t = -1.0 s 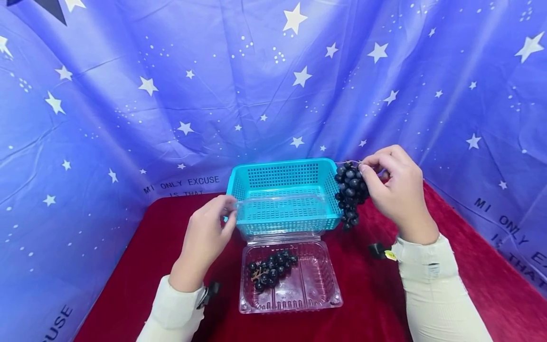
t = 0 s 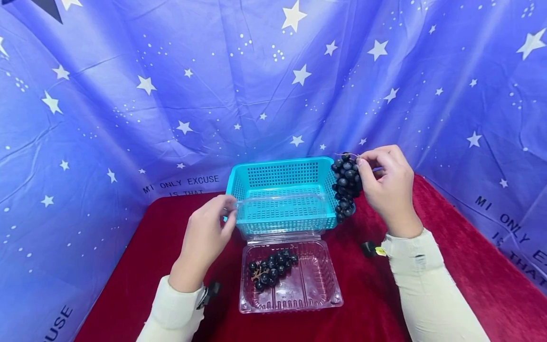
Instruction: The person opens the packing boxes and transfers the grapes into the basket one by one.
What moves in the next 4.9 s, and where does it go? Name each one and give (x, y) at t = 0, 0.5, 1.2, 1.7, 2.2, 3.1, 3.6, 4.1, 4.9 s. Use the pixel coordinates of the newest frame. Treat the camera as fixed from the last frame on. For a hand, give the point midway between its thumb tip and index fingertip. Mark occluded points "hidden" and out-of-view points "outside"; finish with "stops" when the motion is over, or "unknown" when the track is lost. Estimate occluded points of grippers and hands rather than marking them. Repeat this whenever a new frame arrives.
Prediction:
long bunch of dark grapes: (346, 183) (339, 186) (334, 190) (331, 192) (328, 195) (321, 202) (316, 206) (312, 206) (308, 206)
right hand: (368, 159) (359, 163) (348, 173) (344, 178) (342, 182) (335, 191) (330, 197) (324, 199) (319, 202)

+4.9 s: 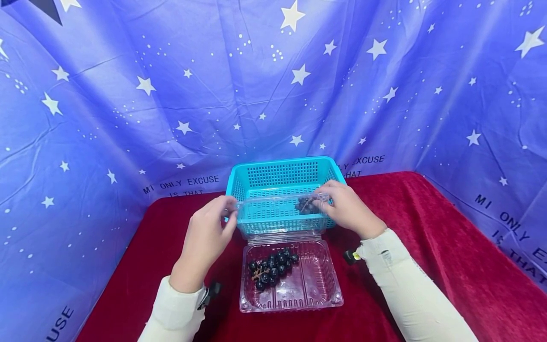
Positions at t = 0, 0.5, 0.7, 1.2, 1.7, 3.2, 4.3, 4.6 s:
long bunch of dark grapes: (308, 205) (306, 206) (291, 210) stops
right hand: (319, 201) (320, 200) (320, 200) (321, 199) (325, 194) (332, 188) (302, 218) (295, 225)

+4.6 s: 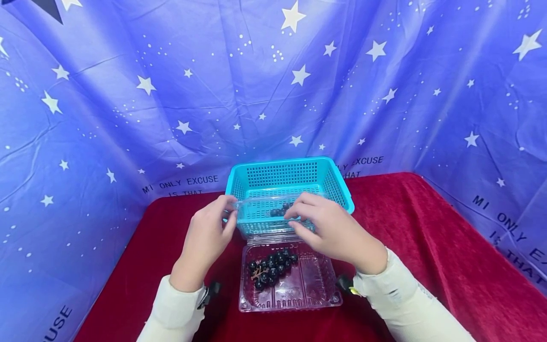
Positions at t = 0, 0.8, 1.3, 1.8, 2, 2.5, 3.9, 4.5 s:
small bunch of dark grapes with brown stem: (273, 269) (273, 269) (273, 269) (273, 269) (273, 269) (273, 269) (273, 269) (257, 277)
right hand: (295, 225) (278, 246) (273, 257) (268, 267) (268, 270) (266, 279) (267, 288) (269, 289)

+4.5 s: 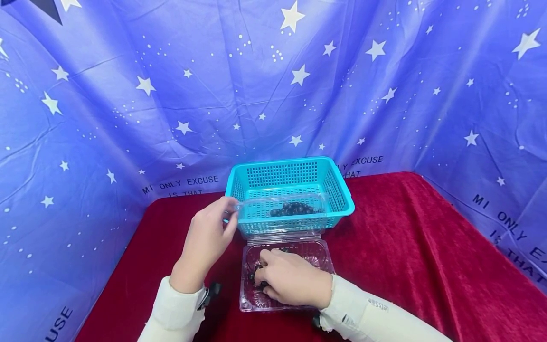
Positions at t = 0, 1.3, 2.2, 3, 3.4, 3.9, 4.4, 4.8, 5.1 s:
small bunch of dark grapes with brown stem: (257, 276) (257, 279) (264, 277) (269, 276) (272, 277) (275, 275) (277, 273) stops
right hand: (270, 290) (270, 284) (275, 272) (280, 270) (283, 271) (285, 266) (286, 264) (288, 263) (290, 262)

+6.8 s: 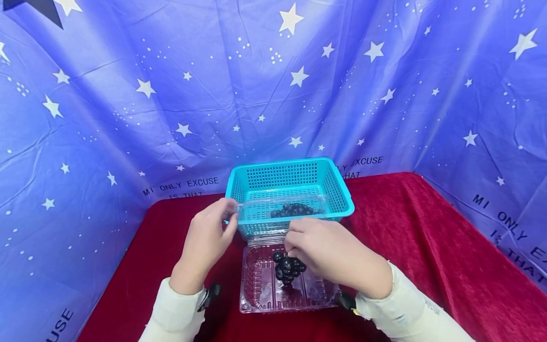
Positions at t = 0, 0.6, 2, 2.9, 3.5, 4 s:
small bunch of dark grapes with brown stem: (288, 267) (296, 259) (314, 244) (327, 232) (336, 226) (342, 220)
right hand: (299, 254) (308, 244) (326, 228) (340, 219) (350, 212) (357, 205)

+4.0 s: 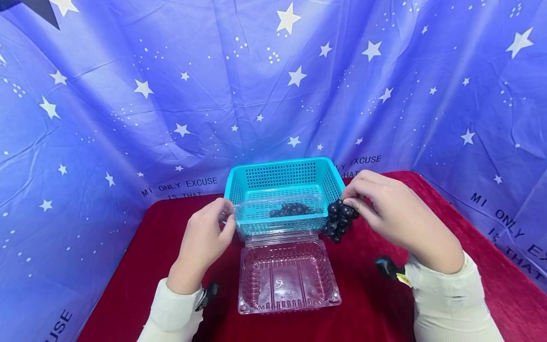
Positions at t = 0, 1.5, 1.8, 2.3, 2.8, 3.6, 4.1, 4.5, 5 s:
small bunch of dark grapes with brown stem: (340, 219) (340, 198) (338, 195) (337, 191) (335, 192) (331, 194) (325, 199) (323, 203) (322, 205)
right hand: (355, 204) (355, 181) (354, 177) (352, 175) (349, 176) (343, 181) (338, 187) (335, 192) (334, 196)

